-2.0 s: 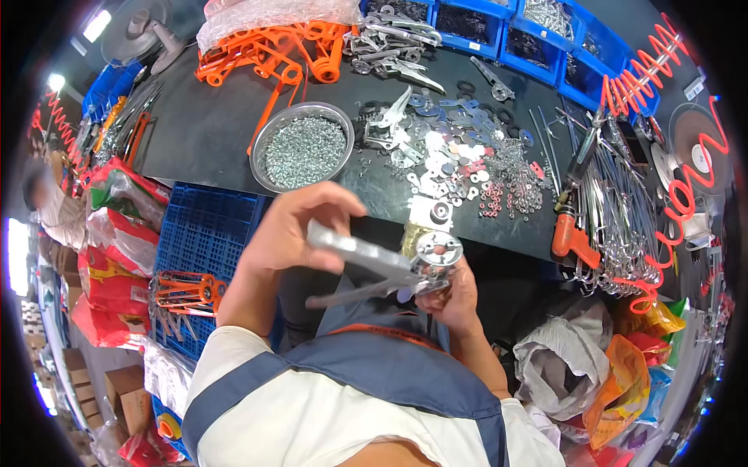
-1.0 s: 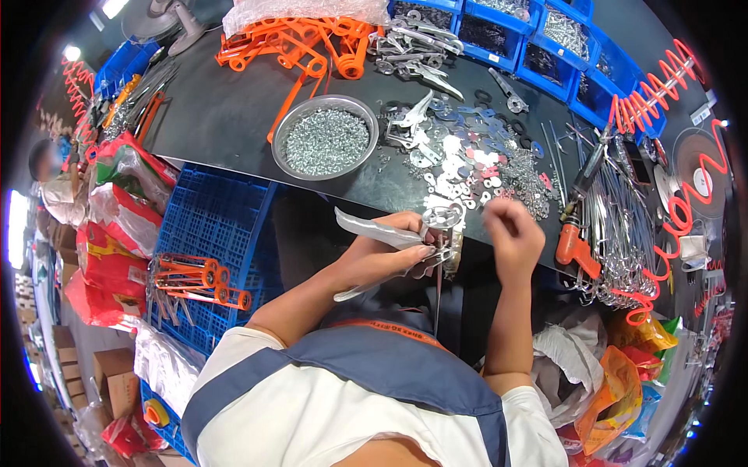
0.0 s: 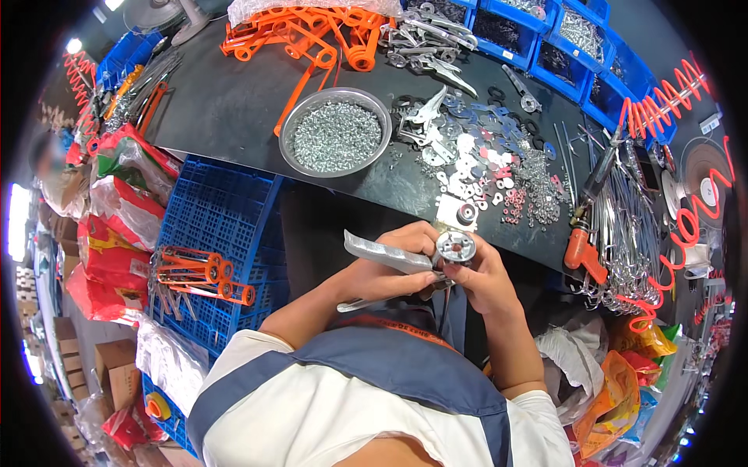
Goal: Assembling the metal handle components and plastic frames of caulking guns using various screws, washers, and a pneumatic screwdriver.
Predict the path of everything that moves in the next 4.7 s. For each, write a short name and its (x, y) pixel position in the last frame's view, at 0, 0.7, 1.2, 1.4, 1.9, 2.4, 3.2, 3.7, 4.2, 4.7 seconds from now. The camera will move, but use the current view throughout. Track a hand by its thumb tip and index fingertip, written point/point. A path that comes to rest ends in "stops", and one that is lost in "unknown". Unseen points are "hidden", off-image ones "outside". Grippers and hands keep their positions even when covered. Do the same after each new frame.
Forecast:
metal caulking gun handle assembly: (427, 264) (419, 267) (434, 271) (440, 270) (414, 290) (430, 284) (434, 279) (433, 282) (434, 280) (441, 278)
left hand: (434, 279)/(436, 268) (425, 284)/(426, 281) (442, 286)/(444, 278) (452, 282)/(462, 255) (446, 272)/(469, 261) (457, 280)/(462, 250) (438, 260)/(448, 252) (436, 262)/(448, 253) (435, 268)/(445, 263) (287, 85)/(282, 80)
right hand: (449, 269)/(444, 246) (424, 159)/(432, 154) (463, 224)/(462, 215) (471, 241)/(471, 237) (546, 196)/(546, 189) (534, 142)/(543, 143) (476, 260)/(478, 248) (471, 257)/(472, 248) (478, 256)/(474, 247) (450, 131)/(441, 119)

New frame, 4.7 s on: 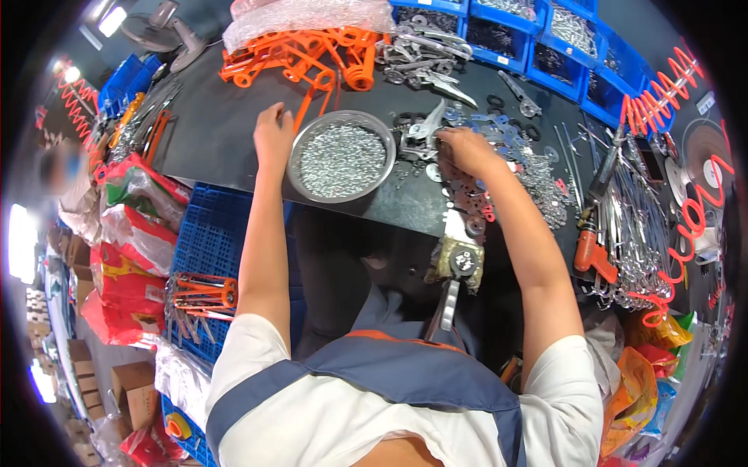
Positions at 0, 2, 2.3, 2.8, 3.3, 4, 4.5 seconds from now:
orange caulking gun frame: (306, 105) (486, 209) (488, 217) (489, 206) (501, 213) stops
orange pistol-grip pneumatic screwdriver: (589, 253) (589, 253) (589, 253) (589, 253) (583, 247) (607, 317) (535, 320)
left hand: (289, 110)/(284, 106) (458, 285)/(460, 238) (458, 290)/(454, 266) (458, 286)/(452, 267) (353, 171)/(352, 154) (374, 229)/(388, 228) (428, 279)/(432, 279)
right hand: (452, 144)/(442, 133) (475, 258)/(474, 269) (472, 259)/(485, 262) (471, 253)/(479, 259) (594, 256)/(596, 235) (597, 346)/(571, 311) (514, 351)/(502, 320)

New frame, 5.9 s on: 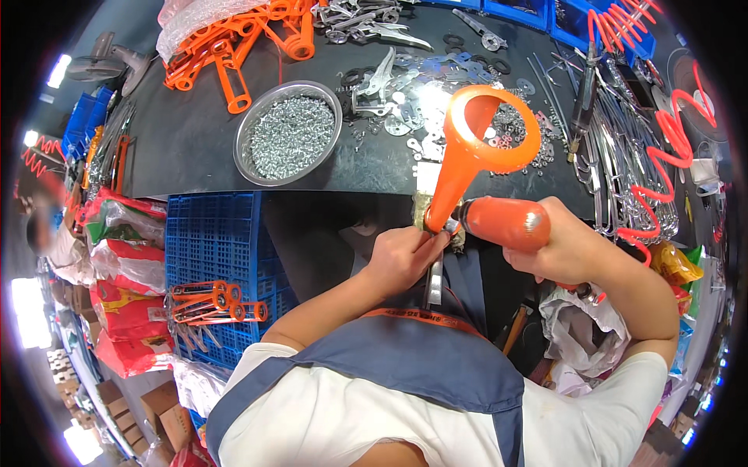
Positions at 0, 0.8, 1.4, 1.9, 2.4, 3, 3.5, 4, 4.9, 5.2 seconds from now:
orange caulking gun frame: (467, 158) (475, 183) (463, 154) (470, 159) stops
orange pistol-grip pneumatic screwdriver: (505, 223) (493, 194) (504, 208) (550, 279) (521, 286) (524, 289) (520, 301) (534, 298) (542, 295) (532, 305)
left hand: (441, 248)/(448, 234) (441, 247)/(452, 237) (440, 240)/(445, 231) (389, 239)/(404, 236) (390, 233)/(413, 246) (390, 245)/(405, 250) (400, 243)/(408, 265) (402, 217)/(405, 218) (325, 169)/(318, 163) (397, 239)/(409, 248)
right hand: (515, 255)/(503, 239) (511, 225)/(504, 226) (521, 240)/(511, 223) (527, 309)/(518, 268) (500, 312)/(489, 282) (502, 314)/(489, 280) (496, 317)/(488, 291) (510, 314)/(504, 286) (516, 312)/(511, 280) (508, 319)/(502, 286)

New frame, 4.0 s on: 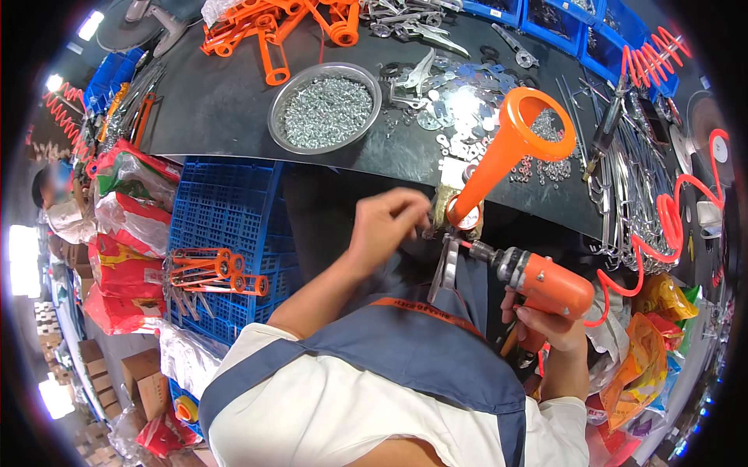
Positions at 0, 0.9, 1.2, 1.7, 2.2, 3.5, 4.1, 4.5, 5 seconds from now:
metal caulking gun handle assembly: (450, 259) (450, 259) (450, 259) (450, 259) (450, 259) (449, 264) (450, 264) (453, 264) (465, 247)
orange caulking gun frame: (506, 152) (506, 152) (506, 152) (506, 152) (506, 152) (495, 144) (504, 147) (490, 157) (496, 154)
orange pistol-grip pneumatic screwdriver: (549, 286) (556, 283) (549, 287) (542, 290) (545, 289) (516, 206) (512, 208) (601, 220) (600, 211)
left hand: (424, 205)/(426, 207) (360, 145)/(354, 138) (420, 222)/(429, 234) (430, 221)/(428, 247) (421, 212)/(435, 249) (471, 229)/(453, 173) (471, 229)/(460, 178) (474, 235)/(467, 173) (484, 220)/(495, 186)
right hand: (518, 309)/(516, 281) (524, 308)/(522, 277) (517, 313)/(514, 280) (509, 314)/(505, 286) (513, 313)/(509, 285) (519, 249)/(504, 220) (520, 246)/(506, 227) (611, 235)/(610, 217) (459, 264)/(455, 251)

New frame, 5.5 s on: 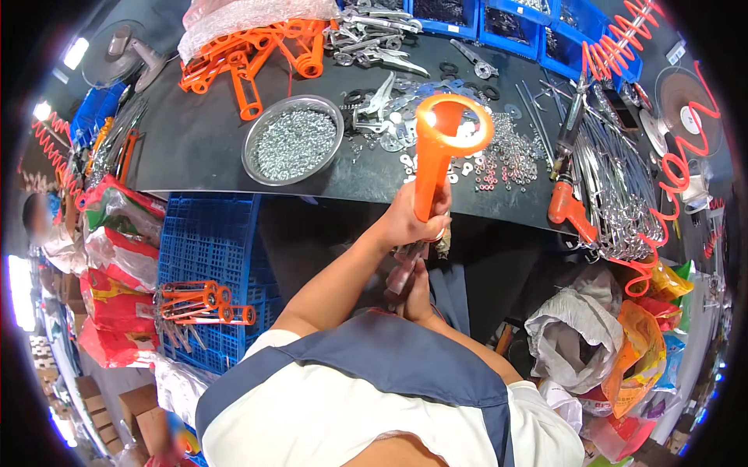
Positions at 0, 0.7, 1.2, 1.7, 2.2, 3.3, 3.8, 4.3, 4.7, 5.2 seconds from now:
metal caulking gun handle assembly: (406, 264) (345, 259) (392, 268) (401, 265) (401, 264) (405, 262) (405, 261) (398, 268) stops
orange caulking gun frame: (438, 158) (234, 173) (412, 146) (449, 144) (450, 147) (447, 147) (446, 150) (451, 152) (455, 147) (450, 156)
black straight pneumatic screwdriver: (570, 124) (570, 124) (570, 124) (570, 124) (570, 124) (604, 171) (567, 161) (569, 169) (589, 158) (553, 150)
shiny metal plunger disc: hidden hidden hidden (503, 162) (489, 160) (451, 158) (447, 165) (460, 158) (465, 151) (455, 168)
left hand: (448, 223)/(443, 200) (215, 194)/(273, 157) (418, 232)/(439, 187) (447, 212)/(446, 200) (446, 214)/(448, 200) (444, 213)/(449, 198) (440, 218)/(446, 202) (442, 212)/(449, 193) (440, 212)/(448, 192) (442, 219)/(446, 197)
right hand: (421, 258)/(397, 255) (443, 255)/(433, 295) (434, 193)/(446, 176) (497, 168)/(499, 152) (465, 168)/(462, 143) (583, 159)/(604, 149) (546, 154)/(556, 144) (546, 157)/(554, 155) (564, 146)/(576, 135) (528, 145)/(542, 135)

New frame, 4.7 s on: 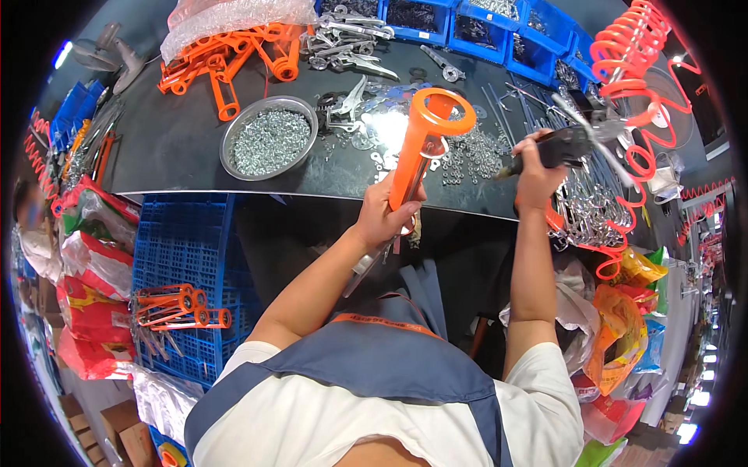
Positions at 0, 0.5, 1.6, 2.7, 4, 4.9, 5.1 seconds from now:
metal caulking gun handle assembly: (374, 257) (373, 258) (370, 263) (368, 261) (309, 268) (143, 233) (143, 233)
orange caulking gun frame: (424, 142) (418, 154) (418, 149) (425, 157) (211, 184) (180, 242) (180, 242)
black straight pneumatic screwdriver: (553, 151) (519, 144) (567, 119) outside (527, 115) stops
metal handle with trigger: (348, 104) (348, 104) (348, 104) (348, 104) (348, 104) (427, 69) (399, 181)
shiny metal plunger disc: (434, 147) (424, 164) (429, 154) (442, 156) hidden hidden hidden
left hand: (410, 205)/(418, 186) (413, 211)/(416, 191) (413, 207)/(415, 190) (420, 213)/(421, 190) (193, 212)/(247, 173) (247, 241)/(244, 221) (355, 256)/(352, 210)
right hand: (529, 140)/(540, 130) (494, 142)/(508, 132) (547, 103)/(555, 96) (429, 46)/(432, 36) (322, 234)/(303, 229) (439, 74)/(445, 73) (421, 142)/(426, 158)

